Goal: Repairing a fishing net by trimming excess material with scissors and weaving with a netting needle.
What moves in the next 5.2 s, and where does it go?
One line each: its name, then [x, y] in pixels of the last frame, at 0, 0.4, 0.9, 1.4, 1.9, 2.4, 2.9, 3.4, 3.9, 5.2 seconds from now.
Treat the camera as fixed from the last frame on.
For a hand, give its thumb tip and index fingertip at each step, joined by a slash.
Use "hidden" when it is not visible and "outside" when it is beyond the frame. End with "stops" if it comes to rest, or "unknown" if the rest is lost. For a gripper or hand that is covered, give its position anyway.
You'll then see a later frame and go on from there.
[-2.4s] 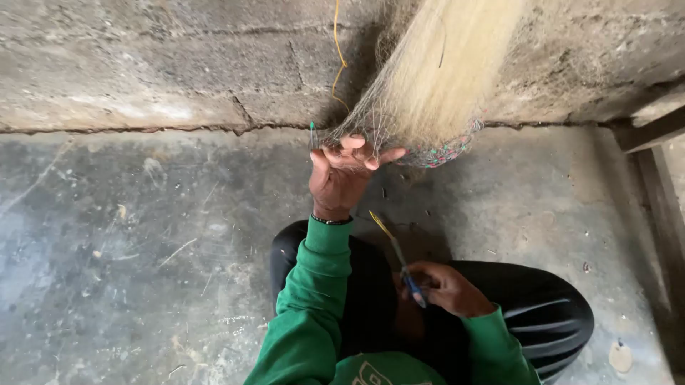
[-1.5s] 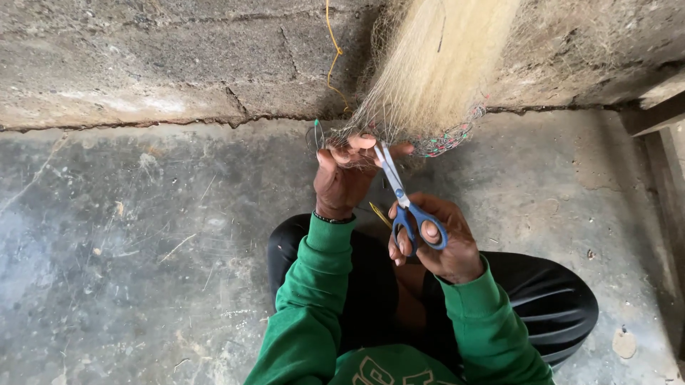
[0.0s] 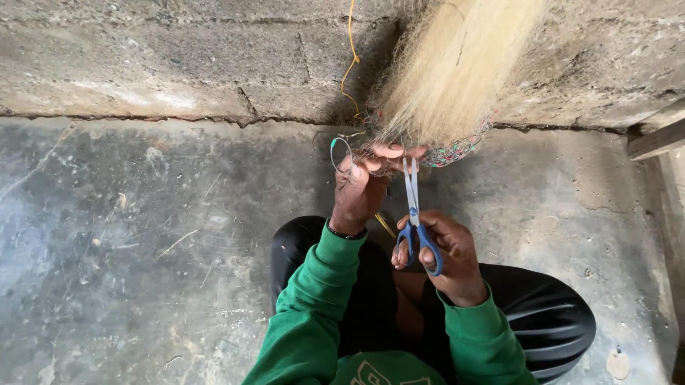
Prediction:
blue-handled scissors: [414, 217] [412, 224] [436, 184] [443, 182] [447, 225] [435, 220] [443, 213] [444, 209] [451, 209] [444, 200]
pale nylon fishing net: [444, 83] [446, 87] [445, 90] [443, 90] stops
left hand: [361, 165]/[379, 165] [355, 171]/[377, 171] [354, 170]/[375, 171] [353, 170]/[373, 171] [350, 170]/[371, 174] [354, 175]/[375, 178] [362, 181]/[383, 181] stops
right hand: [420, 257]/[399, 223] [400, 245]/[404, 214] [444, 190]/[448, 174] [452, 185]/[454, 173] [430, 255]/[439, 209] [433, 246]/[432, 211] [450, 237]/[445, 211] [459, 225]/[446, 206] [461, 241]/[463, 206] [464, 225]/[451, 206]

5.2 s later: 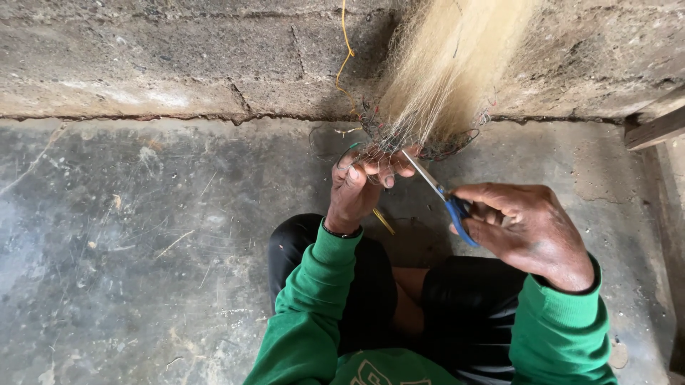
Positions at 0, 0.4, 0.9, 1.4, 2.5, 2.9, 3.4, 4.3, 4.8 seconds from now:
blue-handled scissors: [443, 194] [468, 207] [486, 136] [529, 146] [570, 206] [545, 187] [553, 185] [545, 168] [537, 190]
pale nylon fishing net: [439, 83] [441, 78] [449, 80] [448, 85] [465, 81] [462, 83] [457, 82] [457, 82] [463, 78]
left hand: [357, 172]/[381, 174] [361, 167]/[380, 159] [353, 158]/[374, 154] [350, 153]/[369, 153] [418, 142]/[435, 192] [408, 160]/[426, 197] [417, 147]/[438, 158] [383, 160]/[392, 157] [438, 158]/[466, 218]
right hand: [464, 218]/[451, 199] [471, 261]/[452, 203] [501, 173]/[460, 134] [548, 188]/[502, 143] [579, 260]/[532, 202] [554, 236]/[509, 187] [564, 232]/[519, 184] [561, 206]/[515, 172] [553, 238]/[522, 192]

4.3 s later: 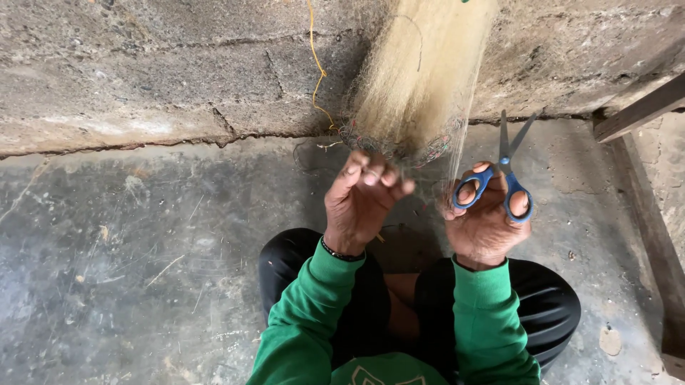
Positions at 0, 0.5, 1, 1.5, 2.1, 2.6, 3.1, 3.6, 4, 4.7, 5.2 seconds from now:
blue-handled scissors: [504, 164] [497, 184] [520, 180] [514, 165] [508, 164] [505, 160] [504, 156] [505, 156] [504, 157] stops
pale nylon fishing net: [415, 91] [421, 87] [418, 86] [417, 93] [415, 89] [414, 83] [413, 81] [419, 82] [424, 82] stops
left hand: [355, 169]/[363, 165] [407, 163]/[440, 217] [376, 168]/[383, 171] [370, 172]/[367, 166] [374, 174]/[372, 173] [355, 174]/[357, 174] [356, 182]/[358, 180] [349, 181]/[350, 176] [334, 172]/[339, 168] [336, 181]/[339, 177] [335, 182]/[339, 178]
right hand: [522, 198]/[478, 169] [516, 228]/[485, 187] [539, 223]/[490, 184] [533, 198]/[487, 171] [530, 196]/[483, 169] [527, 191]/[479, 167] [526, 185]/[480, 163] [529, 188]/[481, 163] [528, 188]/[480, 162] [528, 192]/[481, 166] [531, 191]/[485, 165]

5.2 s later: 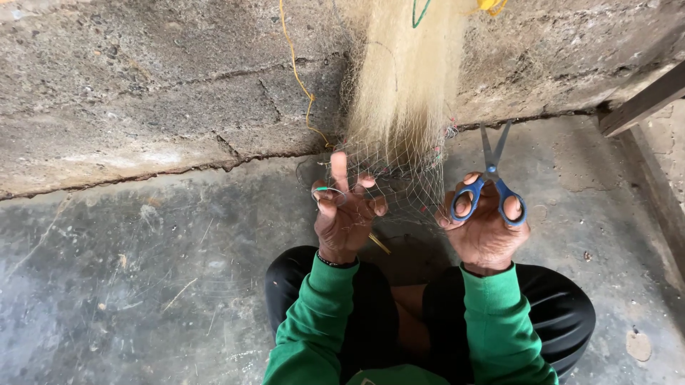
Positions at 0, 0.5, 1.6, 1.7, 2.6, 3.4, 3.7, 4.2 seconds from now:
blue-handled scissors: [491, 171] [487, 171] [486, 211] [494, 217] [442, 210] [470, 197] [469, 196] [472, 192]
pale nylon fishing net: [404, 103] [402, 104] [406, 110] [410, 110] [396, 104] stops
left hand: [323, 203]/[325, 200] [319, 204]/[318, 198] [409, 193]/[449, 218] [418, 190]/[415, 184] [337, 174]/[361, 165] [338, 182]/[358, 170] [343, 179]/[359, 172] [340, 183]/[353, 177]
right hand: [516, 200]/[470, 176] [512, 201]/[465, 178] [492, 254]/[468, 213] [499, 263]/[477, 221] [435, 254]/[430, 205] [473, 238]/[461, 198] [474, 233]/[453, 192] [476, 231]/[451, 190]

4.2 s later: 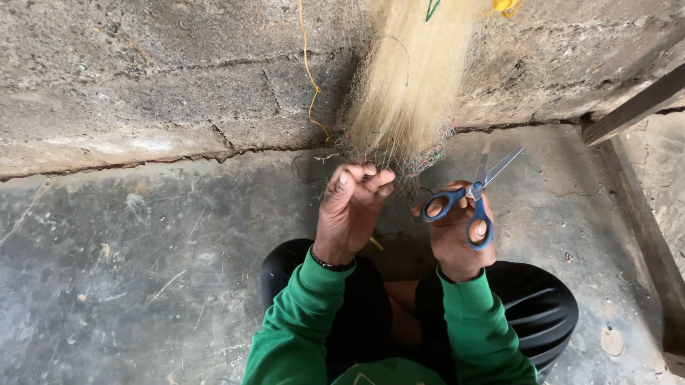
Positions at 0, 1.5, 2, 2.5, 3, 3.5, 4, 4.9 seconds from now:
blue-handled scissors: [476, 189] [368, 258] stops
yellow netting needle: [376, 244] [376, 244] [376, 244] [382, 234] [380, 261] [381, 263] [407, 243] [416, 205]
left hand: [347, 176]/[361, 171] [355, 179]/[365, 177] [341, 184]/[355, 178] [327, 178]/[339, 167] [353, 183]/[362, 172] [333, 181]/[343, 177] [338, 182]/[348, 178] [356, 181]/[366, 180]
right hand: [480, 227]/[455, 187] [389, 272]/[374, 256] [373, 242]/[373, 240] [379, 244]/[382, 243] [377, 260]/[380, 267] [375, 264]/[378, 267] [405, 243]/[395, 250] [395, 201]/[399, 208]

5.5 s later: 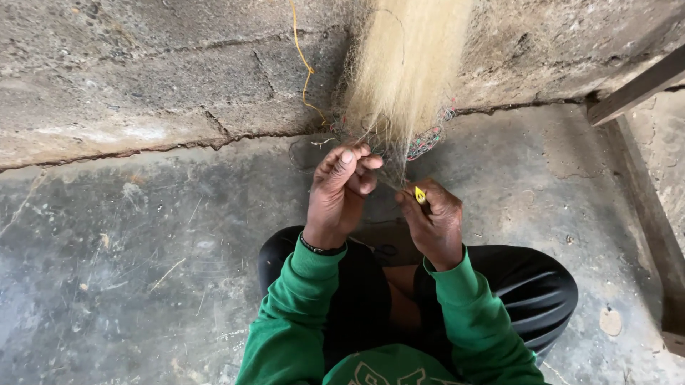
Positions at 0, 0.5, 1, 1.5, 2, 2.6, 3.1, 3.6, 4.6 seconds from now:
yellow netting needle: [420, 197] [430, 195] [442, 193] [449, 184] [421, 185] [452, 110] [443, 125] [424, 125] [408, 134]
left hand: [349, 154]/[357, 154] [360, 157]/[365, 162] [391, 170]/[378, 152] [391, 180]/[376, 164] [386, 185]/[375, 171] [389, 187]/[380, 169] [376, 204]/[380, 169] [384, 192]/[375, 167] [386, 175]/[370, 168]
right hand: [400, 190]/[405, 199] [414, 184]/[415, 192] [417, 183]/[421, 192] [435, 192]/[438, 164] [425, 178]/[403, 169] [461, 112]/[441, 93] [449, 132]/[433, 118] [425, 132]/[412, 113] [411, 139]/[401, 122]

